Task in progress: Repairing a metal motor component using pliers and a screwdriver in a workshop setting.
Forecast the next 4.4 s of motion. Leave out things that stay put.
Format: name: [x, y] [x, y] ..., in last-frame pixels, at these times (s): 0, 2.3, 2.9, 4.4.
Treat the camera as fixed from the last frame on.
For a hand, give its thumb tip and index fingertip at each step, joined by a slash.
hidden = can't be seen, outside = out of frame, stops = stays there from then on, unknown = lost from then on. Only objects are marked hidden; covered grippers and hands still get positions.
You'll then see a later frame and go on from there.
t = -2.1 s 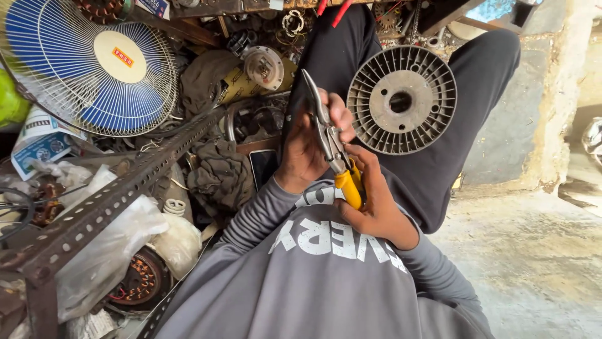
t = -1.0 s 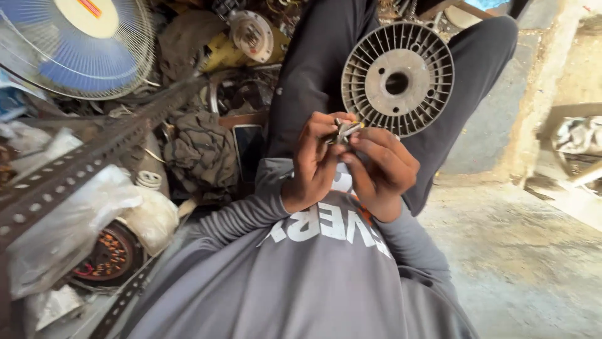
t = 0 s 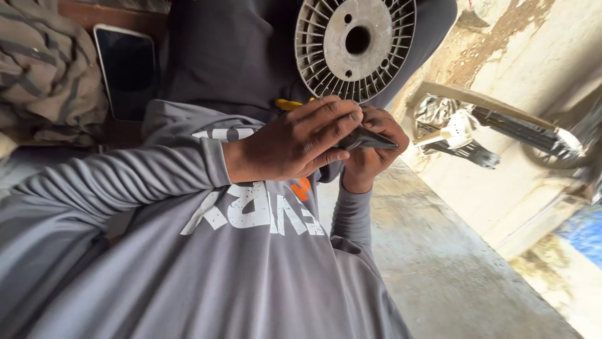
yellow-handled metal snips: [343, 135] [255, 49] [276, 66] [262, 7]
left hand: [346, 160]/[362, 115] [235, 8]/outside [271, 57]/[292, 20] outside

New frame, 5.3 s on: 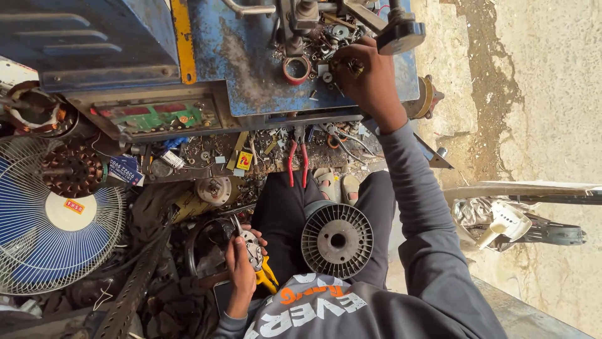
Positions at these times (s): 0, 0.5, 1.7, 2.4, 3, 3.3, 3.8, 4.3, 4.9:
yellow-handled metal snips: [254, 254] [248, 265] [283, 291] [296, 291] [298, 300] [298, 296] [297, 294] [293, 298] [287, 289]
left hand: [239, 237]/[250, 228] [234, 246]/[246, 235] [268, 275]/[290, 259] [293, 289]/[301, 263] [317, 307]/[303, 276] [317, 302]/[306, 273] [319, 306]/[306, 269] [308, 307]/[302, 274] [301, 304]/[295, 276]
right hand: [339, 66]/[342, 54] [369, 68]/[375, 58] [298, 287]/[299, 280] [307, 289]/[309, 284] [322, 288]/[322, 282] [330, 282]/[329, 273] [347, 274]/[347, 263] [320, 289]/[321, 274] [319, 273]/[317, 275]

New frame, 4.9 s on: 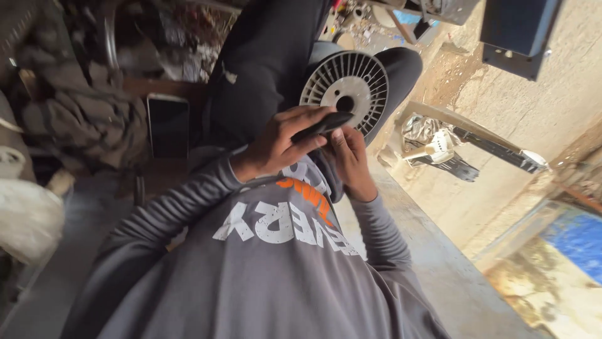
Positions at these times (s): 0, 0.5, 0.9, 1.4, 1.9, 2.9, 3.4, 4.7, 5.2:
yellow-handled metal snips: [315, 129] [276, 127] [276, 122] [289, 133] [298, 151] [305, 138] [316, 145] [320, 164] [319, 157]
thin screwdriver: hidden hidden hidden [375, 148] [351, 179] [352, 172] [349, 166] [350, 180] [351, 164]
left hand: [324, 151]/[335, 118] [270, 91]/[293, 75] [263, 84]/[291, 73] [287, 101]/[309, 99] [302, 125]/[320, 119] [309, 136]/[321, 121] [321, 144]/[328, 125] [335, 171]/[346, 140] [333, 162]/[346, 129]

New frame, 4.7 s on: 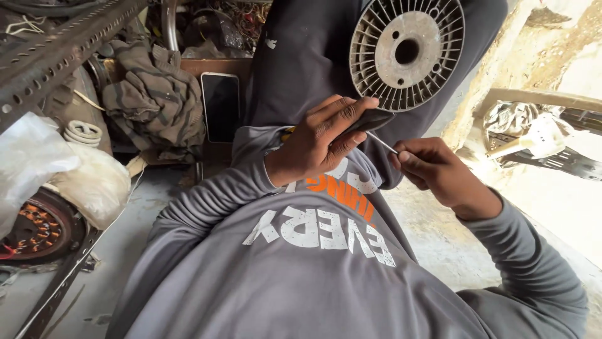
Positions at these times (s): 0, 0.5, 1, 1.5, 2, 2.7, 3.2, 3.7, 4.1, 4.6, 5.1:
yellow-handled metal snips: [346, 126] [345, 118] [348, 110] [353, 109] [349, 120] [344, 120] [351, 120] [337, 97] [341, 93] [321, 87] [331, 86]
thin screwdriver: [395, 152] [392, 132] [384, 133] [388, 131] [399, 133] [398, 143] [400, 143] [388, 117] [384, 115] [378, 118] [384, 116]
left hand: [365, 133]/[372, 93] [363, 124]/[369, 80] [362, 118]/[369, 80] [362, 117]/[367, 75] [366, 139]/[371, 88] [364, 139]/[369, 99] [371, 136]/[374, 100] [359, 106]/[357, 83] [353, 103]/[348, 84] [336, 93]/[335, 74] [342, 94]/[335, 79]
right hand: [397, 152]/[398, 171] [405, 138]/[398, 122] [386, 142]/[384, 144] [386, 138]/[384, 137] [406, 137]/[392, 117] [396, 151]/[388, 131] [399, 148]/[387, 130] [400, 119]/[383, 97] [393, 134]/[377, 106] [384, 133]/[374, 106] [388, 139]/[382, 108]

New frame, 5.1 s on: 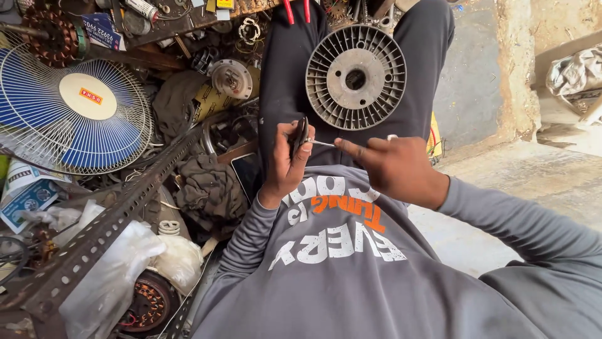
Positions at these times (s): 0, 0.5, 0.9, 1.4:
thin screwdriver: [344, 147] [353, 158] [355, 153] [345, 149]

